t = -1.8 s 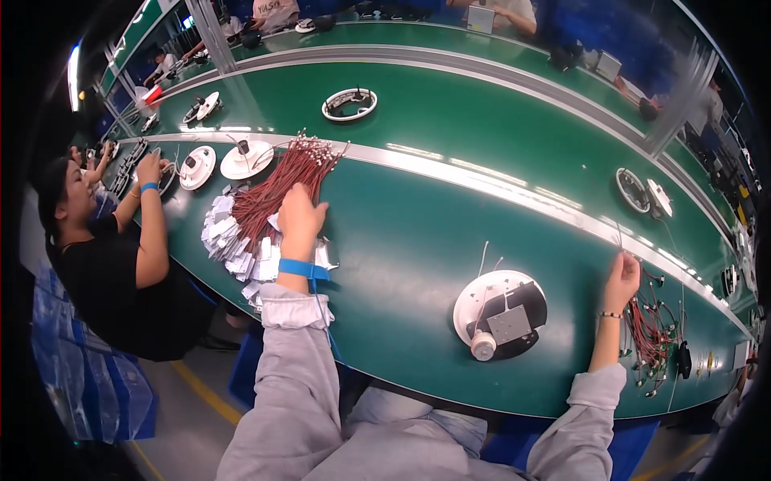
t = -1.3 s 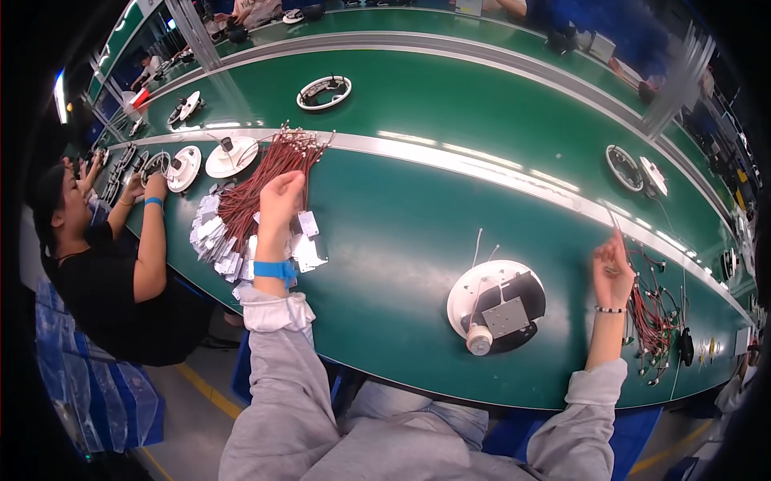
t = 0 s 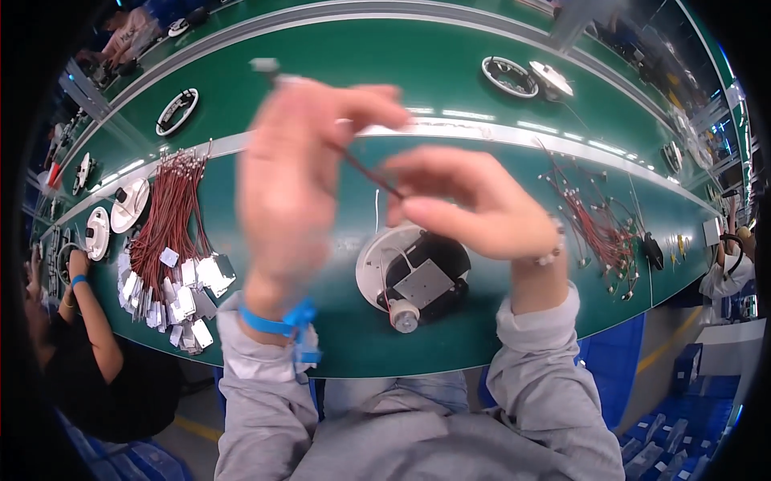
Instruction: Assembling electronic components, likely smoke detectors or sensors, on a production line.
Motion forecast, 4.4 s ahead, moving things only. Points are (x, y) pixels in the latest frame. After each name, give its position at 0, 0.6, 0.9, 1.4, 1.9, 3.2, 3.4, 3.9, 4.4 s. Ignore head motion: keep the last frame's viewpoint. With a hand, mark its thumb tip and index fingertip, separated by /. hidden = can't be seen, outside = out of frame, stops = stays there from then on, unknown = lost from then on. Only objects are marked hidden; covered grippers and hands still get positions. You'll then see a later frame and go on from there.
white round base with motor: (412, 272) (403, 276) (404, 274) (415, 268) (395, 244) (387, 243) (385, 242) (394, 235) (396, 237)
red wire with white plate: (367, 172) (391, 221) (387, 215) (419, 185) (411, 189) (370, 222) (387, 192) (399, 187) (408, 211)
red wire with small green circuit board: (379, 180) (399, 223) (399, 217) (424, 192) (402, 221) (478, 239) (470, 241) (451, 246) hidden
left hand: (291, 94)/(344, 129) (371, 217)/(389, 225) (378, 226)/(372, 241) (382, 244)/(380, 256) (361, 219)/(352, 249) (356, 218)/(378, 214) (355, 205)/(382, 204) (359, 213)/(375, 209) (363, 215)/(379, 205)
right hand: (412, 207)/(384, 180) (395, 249)/(412, 233) (403, 249)/(420, 227) (413, 215)/(431, 203) (407, 215)/(427, 218) (382, 224)/(389, 220) (393, 198)/(389, 191) (419, 185)/(427, 187) (426, 209)/(431, 205)

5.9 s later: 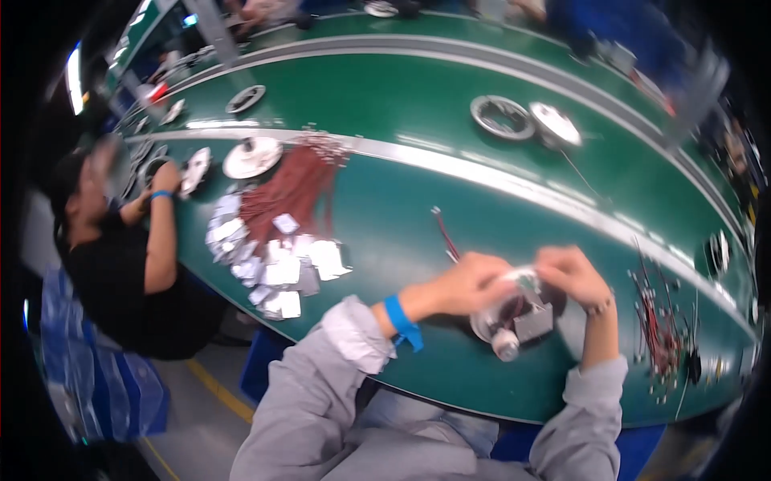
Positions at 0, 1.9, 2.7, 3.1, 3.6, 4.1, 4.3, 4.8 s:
white round base with motor: (516, 310) (212, 185) stops
white round base with motor: (554, 125) (554, 125) (554, 125) (513, 99) (545, 287) (517, 306) (517, 306) (528, 289)
left hand: (511, 287)/(515, 282) (344, 367)/(359, 337) (485, 141)/(506, 113) (484, 115)/(482, 105) (505, 256)/(504, 258) (541, 249)/(542, 254) (558, 248)/(557, 230) (503, 248)/(507, 247)
right hand: (538, 271)/(540, 280) (570, 456)/(582, 442) (500, 298)/(502, 275) (497, 298)/(497, 274) (574, 234)/(554, 228) (603, 240)/(554, 222) (669, 229)/(610, 208) (552, 244)/(553, 238)

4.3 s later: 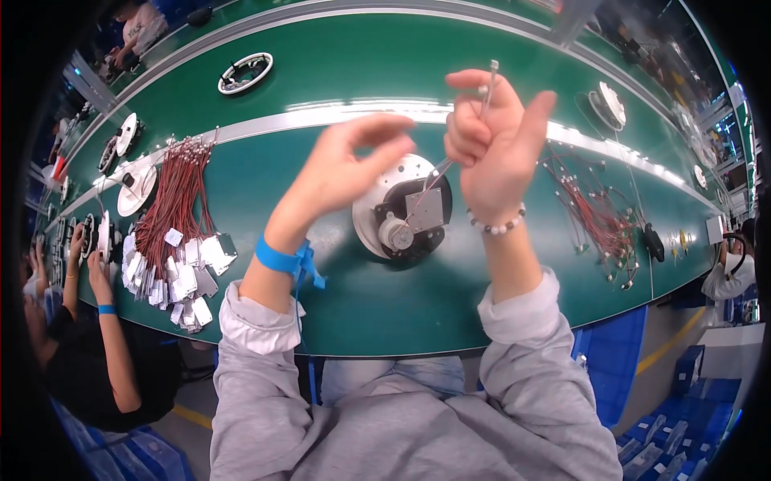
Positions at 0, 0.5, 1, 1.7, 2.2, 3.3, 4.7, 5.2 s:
white round base with motor: (402, 208) (400, 209) (395, 208) (398, 208) (385, 220) (395, 231) (401, 230) (404, 229)
left hand: (415, 155)/(415, 137) (369, 178)/(378, 176) (370, 179)/(380, 179) (370, 182)/(379, 186) (380, 191)/(389, 173) (236, 175)/(217, 169) (188, 185)/(192, 192) (194, 185)/(198, 189)
right hand: (540, 86)/(449, 87) (414, 154)/(413, 148) (416, 160)/(411, 153) (426, 165)/(424, 160) (397, 184)/(399, 181) (412, 170)/(411, 186) (424, 171)/(416, 183) (425, 170)/(418, 184)

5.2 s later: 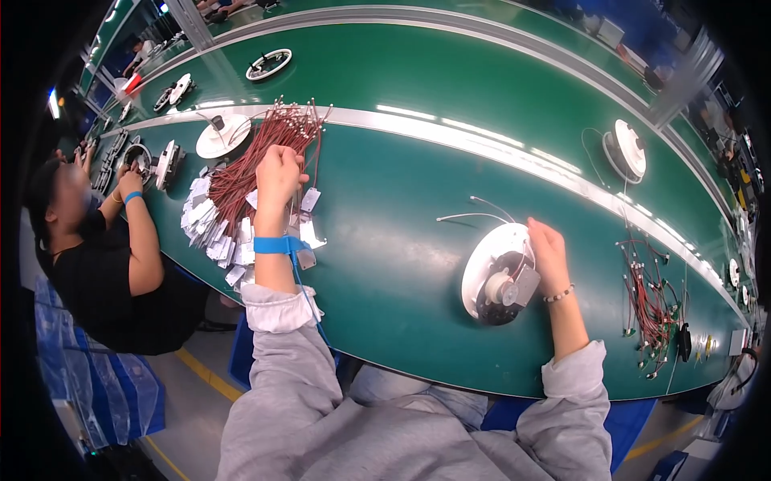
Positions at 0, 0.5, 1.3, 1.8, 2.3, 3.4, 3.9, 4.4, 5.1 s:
white round base with motor: (500, 273) (501, 272) (484, 292) (484, 292) (484, 292) (484, 292) (484, 292) (484, 292) (466, 282)
red wire with white plate: (301, 180) (315, 158) (377, 152) (502, 161) (430, 128) (394, 225) (443, 164) (545, 258) (514, 239)
red wire with small green circuit board: hidden hidden hidden hidden hidden (657, 232) (503, 134) (525, 286) (504, 256)
left hand: (291, 154)/(293, 159) (311, 169)/(304, 168) (371, 149)/(394, 164) (367, 149)/(388, 156) (409, 156)/(442, 141) (380, 93)/(427, 80) (485, 154)/(517, 201) (525, 194)/(535, 210) (464, 215)/(463, 235)
right hand: (529, 222)/(518, 232) (530, 222)/(518, 230) (551, 197)/(549, 186) (526, 148)/(501, 149) (425, 237)/(431, 247) (649, 290)/(649, 289) (535, 287)/(551, 249) (629, 160)/(585, 201) (509, 261)/(518, 256)

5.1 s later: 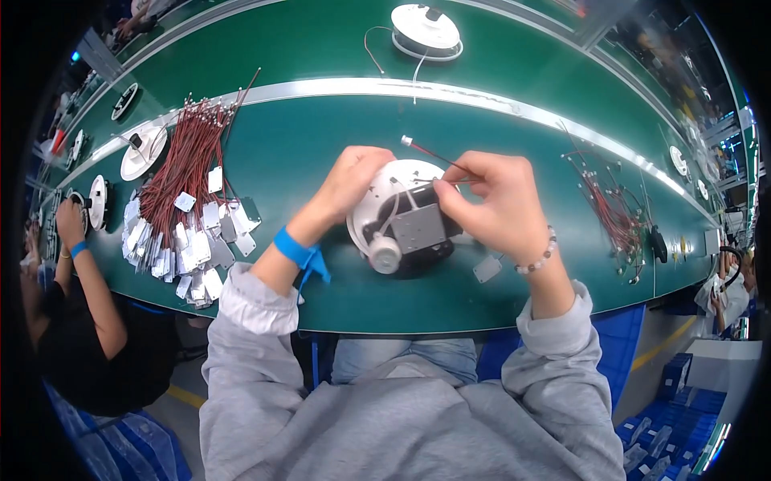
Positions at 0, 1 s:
red wire with white plate: (446, 161) (406, 171)
red wire with small green circuit board: (440, 182) (420, 190)
left hand: (389, 154)/(394, 175) (398, 171)/(417, 182)
right hand: (446, 185)/(455, 179) (411, 190)/(425, 184)

